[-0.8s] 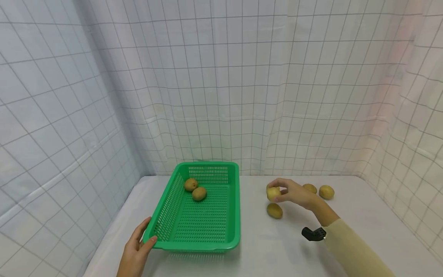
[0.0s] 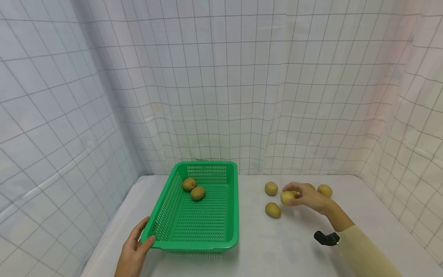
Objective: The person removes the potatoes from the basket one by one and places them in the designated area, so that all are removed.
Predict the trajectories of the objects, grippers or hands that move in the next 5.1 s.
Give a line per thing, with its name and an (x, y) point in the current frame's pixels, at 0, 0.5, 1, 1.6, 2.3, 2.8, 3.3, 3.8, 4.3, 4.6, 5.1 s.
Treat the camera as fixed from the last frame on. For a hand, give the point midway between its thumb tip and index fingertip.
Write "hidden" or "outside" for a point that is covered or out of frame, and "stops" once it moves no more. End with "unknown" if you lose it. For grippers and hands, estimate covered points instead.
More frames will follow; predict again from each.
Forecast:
pale yellow round potato: (287, 198) (291, 202) (293, 207) (294, 209) stops
right hand: (278, 197) (281, 202) (283, 206) (284, 207) (286, 203) (284, 200) (281, 197) (277, 197) (267, 198) (262, 198) (253, 197)

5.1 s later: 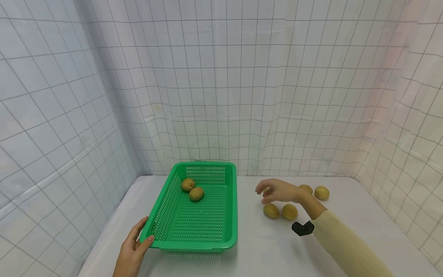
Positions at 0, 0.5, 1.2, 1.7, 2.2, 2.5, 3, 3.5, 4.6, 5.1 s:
right hand: (251, 198) (242, 195) (233, 190) (221, 190) (205, 193) (199, 195) (191, 191) (187, 189) (189, 195) (190, 198)

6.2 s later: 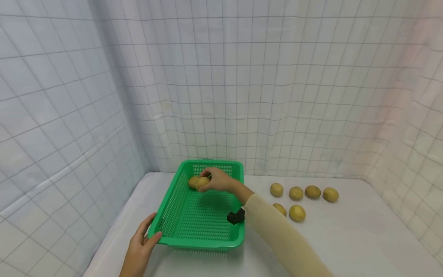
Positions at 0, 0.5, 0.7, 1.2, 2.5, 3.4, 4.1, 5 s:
brownish oval potato: (203, 183) (209, 181) (210, 182) (214, 186) (236, 189) (263, 194) (285, 196) (313, 204)
right hand: (192, 185) (198, 182) (200, 183) (204, 187) (227, 190) (253, 194) (275, 196) (302, 203)

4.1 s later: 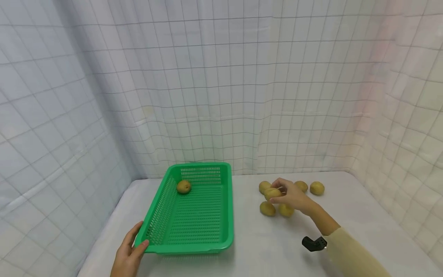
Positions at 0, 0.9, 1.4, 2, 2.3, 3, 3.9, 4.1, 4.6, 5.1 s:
brownish oval potato: (273, 194) (300, 199) (308, 204) stops
right hand: (263, 194) (290, 199) (297, 203) (299, 207) (298, 205) (299, 200) (290, 189) (286, 186) (272, 181) (259, 177)

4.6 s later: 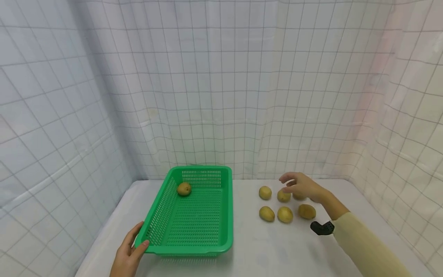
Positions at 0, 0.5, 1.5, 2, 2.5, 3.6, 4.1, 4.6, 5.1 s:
right hand: (272, 186) (259, 181) (239, 181) (228, 181) (217, 182) (192, 180) (183, 182) (178, 183) (175, 190)

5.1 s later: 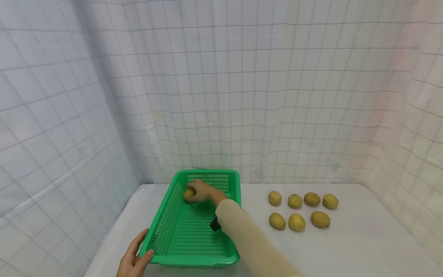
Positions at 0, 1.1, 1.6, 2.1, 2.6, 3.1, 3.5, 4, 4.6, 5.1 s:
golden potato with dark spot: (190, 195) (192, 189) (193, 189) (198, 189) (210, 187) (230, 186) (243, 188) (256, 188) (266, 192) (275, 197)
right hand: (180, 194) (183, 190) (183, 189) (188, 188) (200, 186) (220, 185) (233, 187) (246, 187) (257, 189) (265, 193)

